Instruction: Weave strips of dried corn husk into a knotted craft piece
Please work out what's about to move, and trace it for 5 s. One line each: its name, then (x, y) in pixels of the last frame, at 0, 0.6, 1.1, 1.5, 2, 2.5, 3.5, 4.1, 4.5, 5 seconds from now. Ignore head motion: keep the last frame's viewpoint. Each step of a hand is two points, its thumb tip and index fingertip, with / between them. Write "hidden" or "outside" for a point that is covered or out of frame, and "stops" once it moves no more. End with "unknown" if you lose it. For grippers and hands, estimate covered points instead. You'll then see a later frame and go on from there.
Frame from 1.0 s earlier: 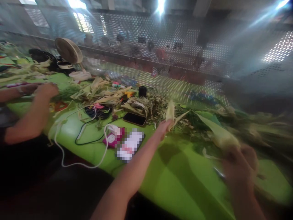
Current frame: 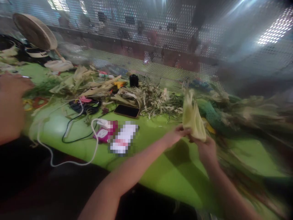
narrow pale corn husk: (187, 111) (179, 114) (181, 113) stops
wide yellow-green corn husk: (198, 123) (196, 123) (195, 123) (191, 123) (187, 120) (186, 128) (174, 116) (185, 117) (185, 115) (189, 117)
thin corn husk strips: hidden hidden hidden hidden hidden hidden (184, 131) (194, 130) (189, 130) (189, 132)
left hand: (193, 130)/(193, 129) (187, 121)/(187, 123) (179, 121)/(176, 111) (195, 135)/(194, 129) (181, 124)/(182, 125) (183, 126)/(184, 127) (171, 113)/(171, 116) (190, 131)/(187, 127) (190, 133)/(187, 129) (189, 140)/(189, 137)
right hand: (189, 136)/(191, 136) (194, 136)/(194, 134) (189, 135)/(190, 136) (191, 138)/(191, 132) (194, 132)/(192, 134) (195, 132)/(193, 129) (183, 138)/(181, 134) (190, 133)/(191, 135) (187, 135)/(190, 138) (187, 141)/(184, 140)

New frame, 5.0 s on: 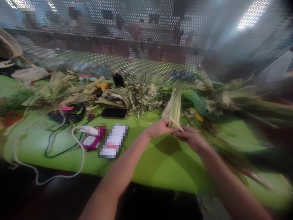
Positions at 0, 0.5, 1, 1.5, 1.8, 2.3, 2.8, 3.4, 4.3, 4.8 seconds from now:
wide yellow-green corn husk: (175, 110) (174, 110) (181, 109) (177, 111) (176, 109) (177, 109) (175, 108) (174, 112) (172, 112) (149, 99)
thin corn husk strips: (177, 124) (177, 123) (175, 124) (176, 125) (179, 122) (181, 119) (178, 123) (177, 123) (181, 123) (182, 118)
left hand: (178, 132)/(178, 129) (178, 133)/(177, 129) (175, 133)/(176, 133) (177, 130)/(175, 129) (177, 125)/(175, 126) (177, 125)/(175, 125) (178, 125)/(175, 123) (178, 127)/(173, 127) (175, 123)/(174, 122) (154, 107)/(152, 109)
right hand: (176, 133)/(174, 133) (177, 134)/(176, 133) (177, 132)/(178, 134) (178, 133)/(178, 134) (178, 131)/(177, 131) (181, 126)/(182, 129) stops

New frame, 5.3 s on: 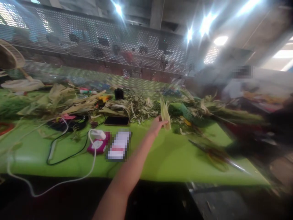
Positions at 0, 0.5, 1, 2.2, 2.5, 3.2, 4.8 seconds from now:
wide yellow-green corn husk: (165, 114) (167, 113) (167, 113) (171, 115) (171, 116) (172, 115) (154, 113)
left hand: (169, 121)/(167, 117) (171, 124)/(169, 120) (170, 125)/(168, 122) (170, 126)/(169, 126) (170, 126)/(169, 126) (170, 126)/(168, 127) (157, 118)/(156, 119)

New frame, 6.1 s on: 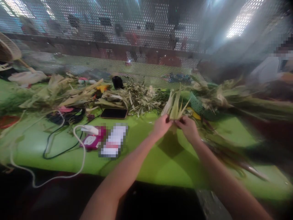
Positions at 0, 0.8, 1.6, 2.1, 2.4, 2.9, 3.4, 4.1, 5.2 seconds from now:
wide yellow-green corn husk: (175, 108) (139, 94) (173, 111) (172, 109) (173, 113) (172, 112) (173, 113) (147, 107) hidden
thin corn husk strips: (184, 109) (185, 116) (181, 112) (183, 111) (182, 109) (178, 110) (178, 111) (186, 111) (177, 117)
left hand: (173, 121)/(171, 122) (142, 96)/(141, 97) (174, 124)/(174, 122) (174, 120)/(172, 119) (174, 121)/(171, 121) (171, 122)/(169, 122) (173, 122)/(172, 125) (149, 109)/(146, 104) (178, 125)/(177, 125)
right hand: (174, 121)/(176, 122) (180, 116)/(184, 118) (174, 121)/(173, 119) (175, 119)/(175, 118) (174, 120)/(174, 119) (175, 121)/(177, 123) (175, 122)/(178, 124) (180, 116)/(180, 117) (174, 120)/(174, 114)

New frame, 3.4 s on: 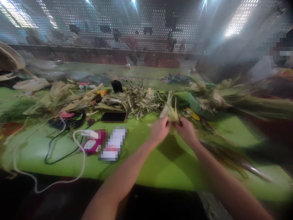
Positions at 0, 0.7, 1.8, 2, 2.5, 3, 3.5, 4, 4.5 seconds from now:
wide yellow-green corn husk: (171, 114) (146, 110) hidden hidden hidden hidden hidden hidden hidden
thin corn husk strips: (176, 112) (184, 112) (176, 118) (160, 110) (161, 112) (162, 111) (166, 115) (167, 117) (164, 116)
left hand: (172, 124)/(171, 126) (147, 111)/(145, 106) (176, 127)/(176, 127) (165, 115)/(167, 115) (165, 113)/(167, 113) (170, 119)/(170, 118) (168, 117)/(174, 116) (167, 115)/(175, 114) (168, 117)/(171, 119)
right hand: (174, 123)/(177, 126) (179, 117)/(179, 118) (172, 122)/(172, 116) (174, 120)/(172, 118) (169, 127)/(169, 127) (169, 123)/(170, 125) (170, 126)/(169, 127) (169, 126)/(166, 125) (169, 124)/(167, 129)

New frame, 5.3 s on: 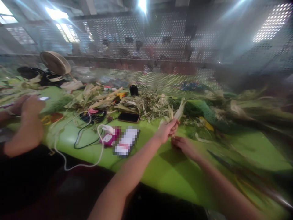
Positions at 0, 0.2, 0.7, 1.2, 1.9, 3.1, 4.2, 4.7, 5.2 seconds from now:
thin corn husk strips: (172, 121) (170, 122) (179, 124) (180, 130) (174, 120) (167, 124) (166, 129) stops
left hand: (178, 119)/(178, 125) (176, 118)/(179, 124) (179, 127)/(178, 131) (181, 135)/(180, 131) (176, 119)/(177, 122) (163, 112)/(165, 114) stops
right hand: (170, 140)/(173, 147) (170, 144)/(174, 150) (181, 130)/(182, 128) (183, 130)/(182, 129) (188, 125)/(185, 122) (176, 132)/(174, 138) (172, 141)/(174, 144) (168, 142)/(173, 143) (172, 136)/(170, 140)

